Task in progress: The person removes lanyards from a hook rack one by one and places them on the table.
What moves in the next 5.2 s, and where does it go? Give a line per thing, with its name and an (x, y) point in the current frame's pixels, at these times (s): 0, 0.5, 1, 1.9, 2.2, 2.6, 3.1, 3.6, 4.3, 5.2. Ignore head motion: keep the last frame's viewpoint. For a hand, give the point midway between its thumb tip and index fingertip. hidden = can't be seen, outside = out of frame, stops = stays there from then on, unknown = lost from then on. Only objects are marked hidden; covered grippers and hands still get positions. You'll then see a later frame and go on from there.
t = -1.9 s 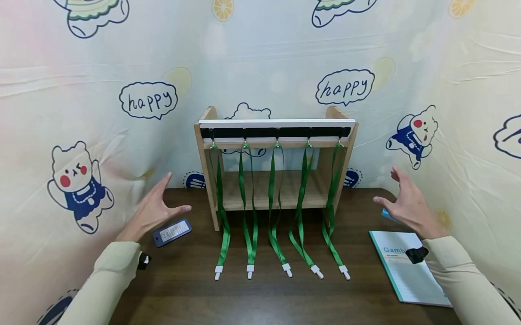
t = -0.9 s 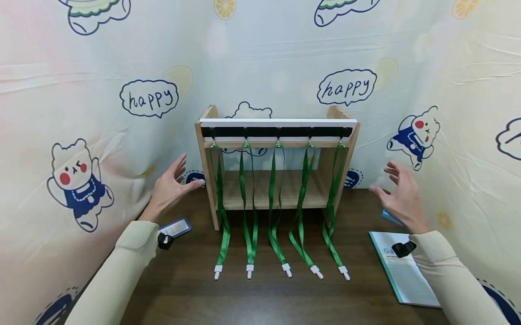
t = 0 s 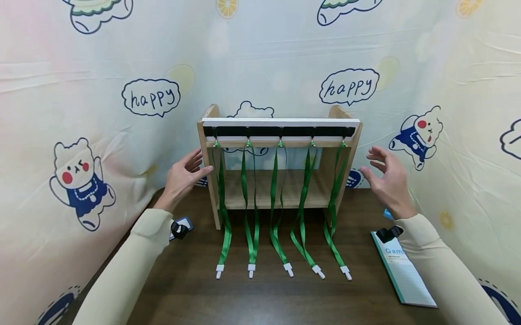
right hand: (359, 156) (350, 153) (341, 151) (334, 150) (331, 149) (331, 147) (331, 146) (333, 147) (337, 150) (355, 161)

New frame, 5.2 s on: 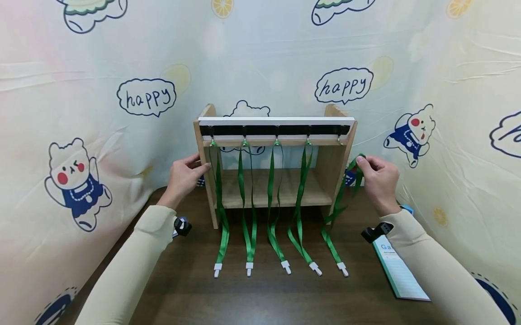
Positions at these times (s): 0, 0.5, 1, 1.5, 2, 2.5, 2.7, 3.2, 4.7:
green lanyard with white clip: (336, 208) (340, 210) (342, 211) (346, 218) (347, 225) (341, 241) (340, 244) (336, 246) (336, 243)
right hand: (350, 158) (354, 171) (357, 184) (355, 196) (353, 205) (344, 222) (341, 226) (334, 232) (330, 224)

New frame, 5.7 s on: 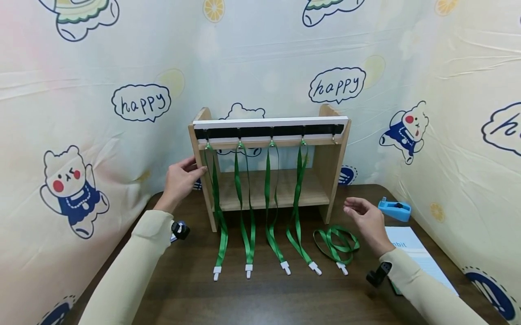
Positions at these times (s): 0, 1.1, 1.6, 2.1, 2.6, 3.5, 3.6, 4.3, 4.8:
right hand: (337, 203) (349, 147) (332, 139) (314, 142) (300, 147) (290, 148) (288, 147) (290, 147) (297, 152)

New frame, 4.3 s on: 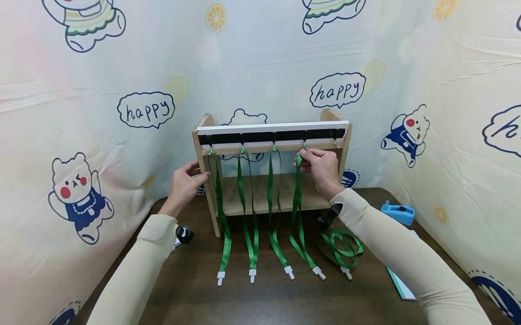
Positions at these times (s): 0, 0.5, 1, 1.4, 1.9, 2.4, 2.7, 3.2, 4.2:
green lanyard with white clip: (297, 212) (298, 213) (309, 216) (312, 224) (313, 234) (308, 240) (306, 243) (302, 246) (307, 245)
right hand: (292, 151) (299, 156) (318, 162) (322, 176) (314, 193) (298, 214) (291, 222) (285, 224) (299, 221)

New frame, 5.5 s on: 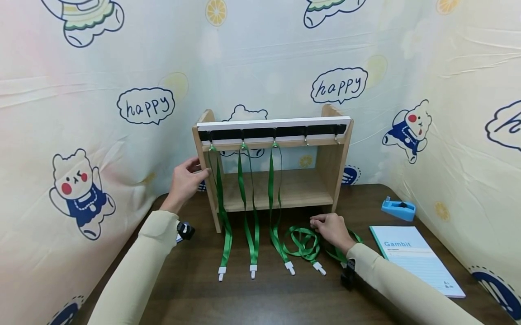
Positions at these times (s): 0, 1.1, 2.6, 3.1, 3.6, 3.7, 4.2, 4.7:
right hand: (304, 221) (314, 194) (296, 155) (277, 153) (271, 151) (269, 151) (264, 151) (262, 149)

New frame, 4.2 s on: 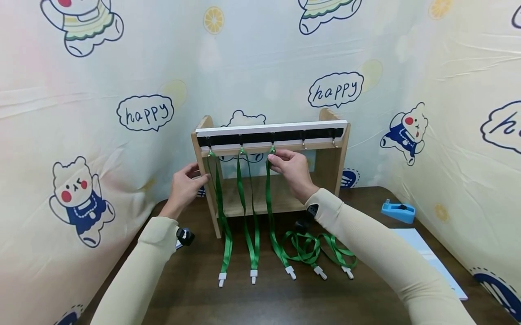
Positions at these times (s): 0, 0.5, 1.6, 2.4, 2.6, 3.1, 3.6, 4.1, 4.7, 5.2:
green lanyard with white clip: (270, 214) (270, 214) (269, 216) (278, 227) (279, 231) (281, 241) (277, 251) stops
right hand: (262, 155) (260, 153) (268, 161) (278, 180) (278, 186) (273, 203) (266, 219) (267, 219) (262, 220) (262, 226)

